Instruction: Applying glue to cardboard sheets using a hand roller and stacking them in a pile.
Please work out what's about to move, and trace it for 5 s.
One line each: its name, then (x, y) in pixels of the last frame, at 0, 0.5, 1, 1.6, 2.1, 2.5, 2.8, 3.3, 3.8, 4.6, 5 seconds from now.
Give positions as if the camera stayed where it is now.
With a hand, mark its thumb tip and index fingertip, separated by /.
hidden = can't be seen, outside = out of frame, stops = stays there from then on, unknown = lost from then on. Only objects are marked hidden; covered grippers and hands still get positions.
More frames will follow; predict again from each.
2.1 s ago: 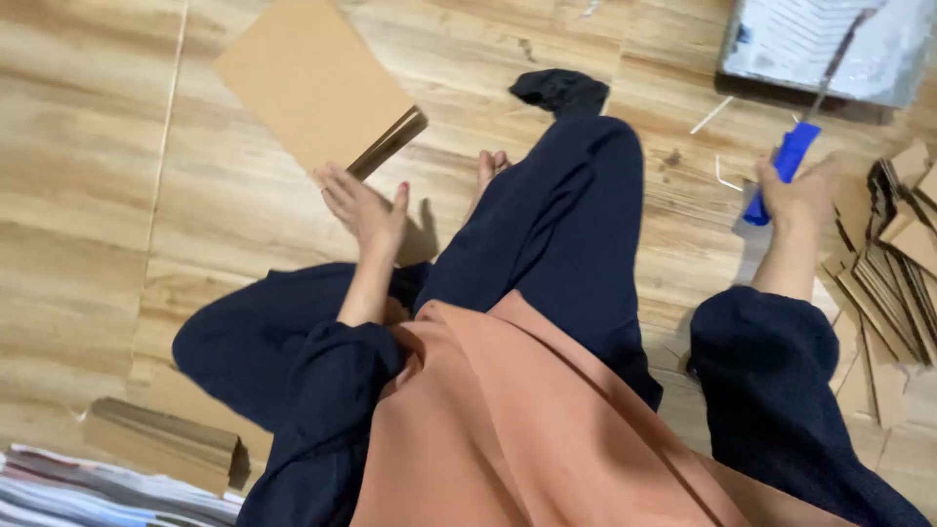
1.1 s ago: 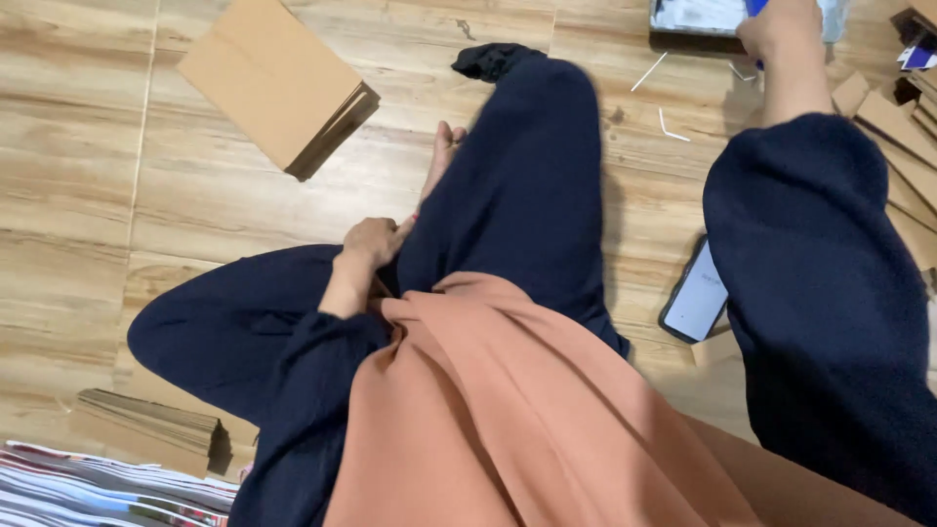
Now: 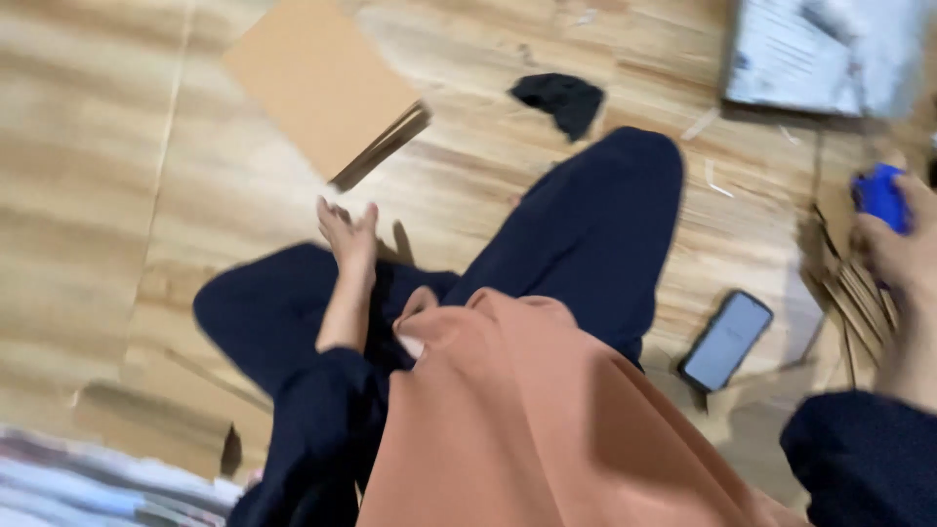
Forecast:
paint roller with blue handle: (630, 127) (410, 158) (333, 114) (305, 110) (354, 158) (331, 127) (401, 166) (402, 150) (362, 81) (430, 146) (436, 199)
left hand: (372, 211)/(332, 207) (344, 177)/(268, 139) (350, 176)/(271, 135) (339, 176)/(300, 149) (342, 177)/(311, 157) (340, 176)/(315, 162) (337, 177)/(312, 161) (338, 178)/(313, 164) (338, 179)/(314, 165) (335, 184)/(313, 164) (338, 190)/(315, 164)

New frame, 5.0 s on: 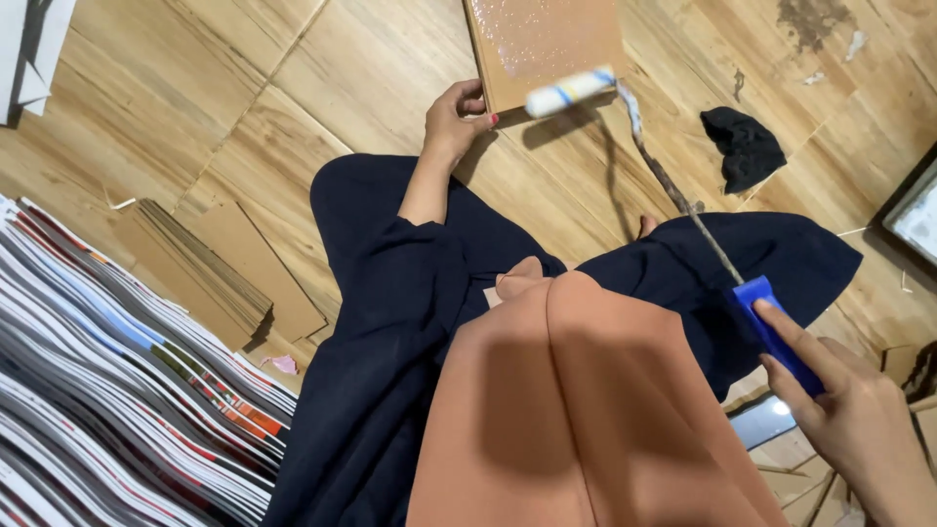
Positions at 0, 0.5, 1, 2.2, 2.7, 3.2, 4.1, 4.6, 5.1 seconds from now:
paint roller with blue handle: (685, 208) (641, 202) (594, 28) outside (878, 329) stops
wide brown cardboard sheet: (545, 41) (545, 41) (545, 41) (545, 41) (542, 28) (547, 16) (573, 2) (301, 62) (227, 84)
left hand: (494, 120)/(483, 80) (460, 113)/(462, 82) (457, 108)/(460, 81) (521, 130)/(504, 107) (511, 119)/(492, 101) (503, 101)/(494, 95) (498, 60)/(505, 53) (258, 111)/(254, 103) (183, 249)/(146, 268)
right hand: (768, 364)/(765, 300) (716, 350)/(711, 290) (628, 154)/(630, 94) outside (894, 178)/(897, 171) (630, 69)/(623, 86) (639, 66)/(640, 70) (593, 58)/(605, 38) (464, 73)/(461, 43)

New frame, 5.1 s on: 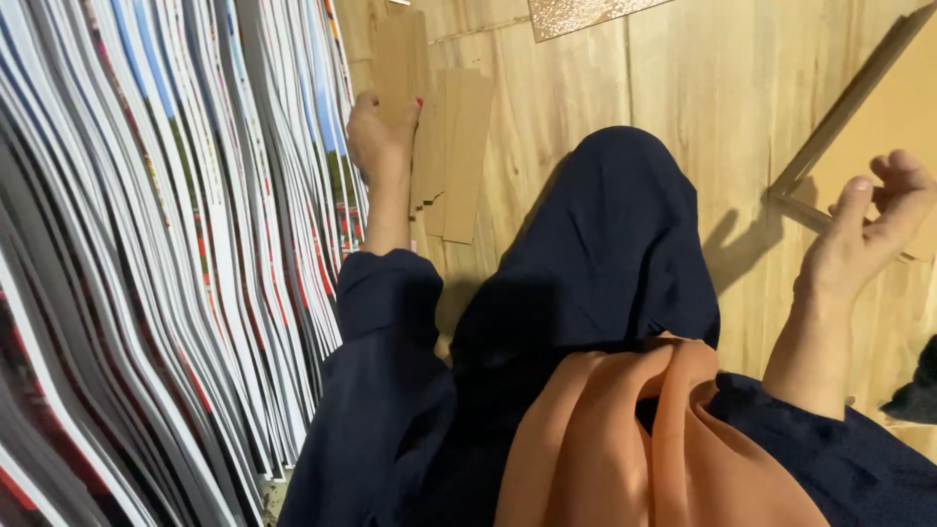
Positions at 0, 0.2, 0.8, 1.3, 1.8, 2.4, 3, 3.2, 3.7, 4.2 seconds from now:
narrow cardboard strip: hidden hidden (795, 92) outside outside (935, 140) outside outside outside (920, 127)
narrow cardboard strip: (398, 81) (397, 86) (723, 97) (838, 151) (846, 153) (853, 153) (859, 147) (848, 143) (806, 127) (825, 106)
left hand: (418, 101)/(375, 92) (411, 109)/(387, 107) (779, 66)/(750, 52) (888, 106)/(889, 126) (868, 151)/(860, 120) (856, 168)/(863, 129) (865, 110)/(912, 131) (862, 127)/(891, 130) (831, 132)/(841, 123) (861, 115)/(860, 95)
right hand: (864, 184)/(895, 158) (846, 173)/(871, 147) (739, 166)/(795, 132) (830, 211)/(852, 190) (821, 201)/(839, 191) (834, 192)/(834, 190) (834, 169)/(884, 153) (832, 164)/(890, 153) (911, 170)/(934, 169) (893, 133)/(911, 134)

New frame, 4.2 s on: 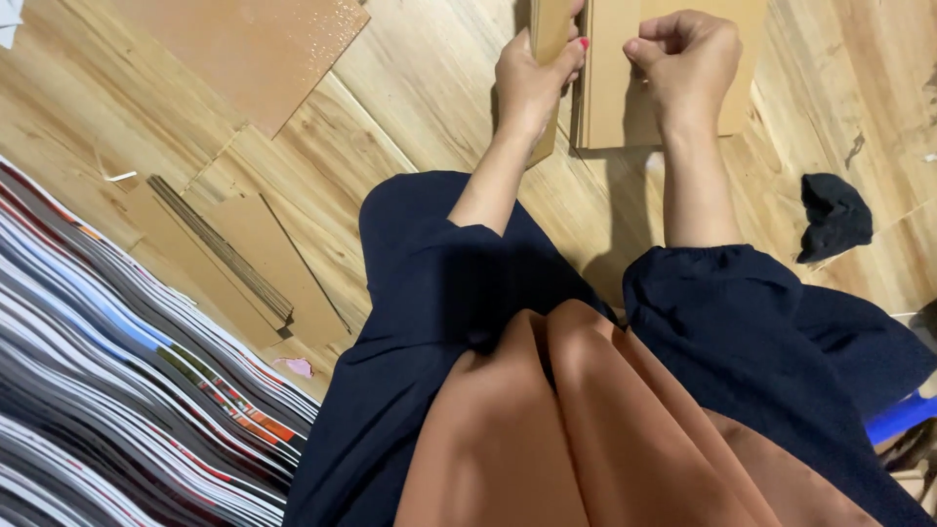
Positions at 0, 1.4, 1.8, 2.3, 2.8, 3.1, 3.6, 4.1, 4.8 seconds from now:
narrow cardboard strip: hidden hidden (532, 70) (578, 76) (659, 63) (647, 64) (649, 64) (662, 56) (662, 56)
narrow cardboard strip: hidden hidden hidden hidden hidden hidden hidden (542, 74) (718, 56)
narrow cardboard strip: (549, 51) (552, 58) (527, 72) (525, 58) (562, 76) (561, 76) (561, 77) (538, 78) (547, 76)
left hand: (580, 46)/(573, 23) (584, 41)/(574, 19) (487, 20)/outside (538, 36)/(565, 18) (586, 56)/(578, 49) (587, 52)/(578, 48) (584, 41)/(577, 37) (512, 35)/(562, 12) (553, 42)/(556, 32)
right hand: (624, 41)/(637, 37) (627, 39)/(634, 26) (529, 92)/(560, 53) (599, 83)/(613, 76) (669, 36)/(684, 37) (662, 33)/(676, 36) (660, 37)/(678, 40) (556, 85)/(575, 70) (739, 22)/(753, 21)

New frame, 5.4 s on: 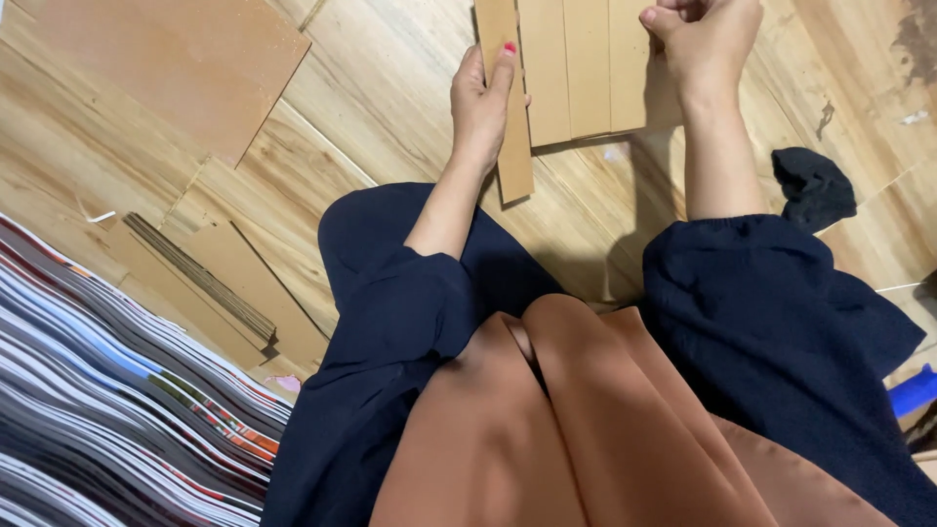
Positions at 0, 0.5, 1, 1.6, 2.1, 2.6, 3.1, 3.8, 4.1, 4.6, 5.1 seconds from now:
paint roller with blue handle: (915, 392) (915, 392) (915, 392) (915, 392) (915, 392) (915, 392) outside outside (756, 359) (705, 258) (694, 264)
narrow cardboard strip: (505, 88) (505, 92) (564, 77) (685, 46) (669, 56) (683, 56) stops
left hand: (507, 50)/(515, 41) (495, 50)/(514, 45) (544, 52)/(532, 25) (524, 68)/(505, 15) (523, 71)/(509, 18) (508, 85)/(483, 31) (492, 104)/(471, 67) (532, 138)/(495, 69) (541, 122)/(513, 71) (544, 125)/(525, 77) (544, 132)/(527, 87)
right hand: (643, 9)/(661, 12) (643, 17)/(658, 21) (584, 93)/(583, 94) (697, 15)/(704, 12) (683, 25)/(695, 37) outside (905, 385)/outside outside (764, 451)/(786, 396) (709, 302)/(726, 240) (713, 348)/(730, 291)

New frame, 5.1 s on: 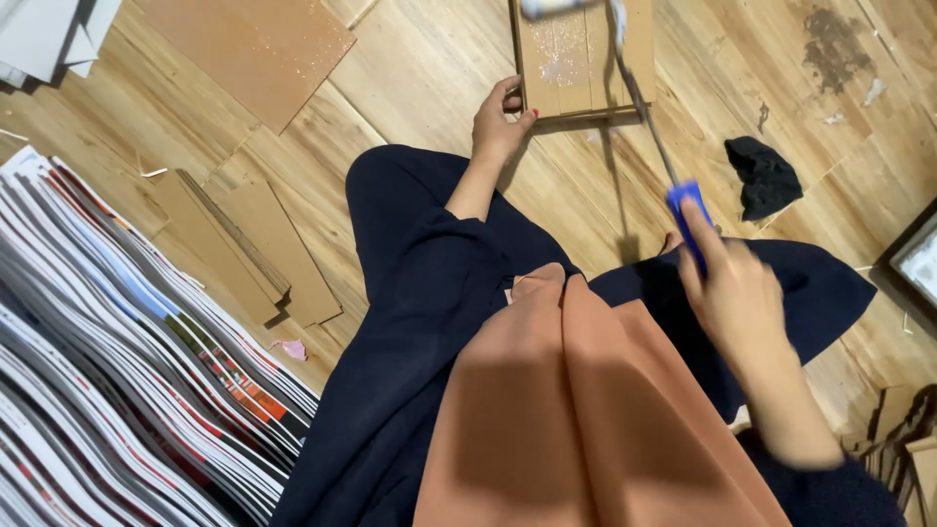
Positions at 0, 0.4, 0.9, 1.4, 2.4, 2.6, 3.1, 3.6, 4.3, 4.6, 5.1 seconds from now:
paint roller with blue handle: (649, 124) (640, 83) (743, 108) (731, 77) (715, 203) (718, 231) (737, 166) (745, 122) (777, 74) (658, 162) (653, 171)
left hand: (534, 113)/(521, 77) (535, 112)/(521, 77) (535, 114)/(522, 78) (532, 114)/(521, 81) (532, 113)/(522, 81) (534, 114)/(523, 81) (533, 114)/(520, 72) (531, 113)/(517, 71) (532, 113)/(517, 90) stops
right hand: (681, 257)/(689, 202) (665, 214)/(672, 159) (742, 254)/(757, 195) (705, 203)/(717, 149) (729, 353)/(740, 298) (745, 389)/(755, 332) (731, 302)/(733, 249) (723, 259)/(726, 206) (720, 225)/(731, 168) (680, 298)/(684, 246) (692, 316)/(690, 258)

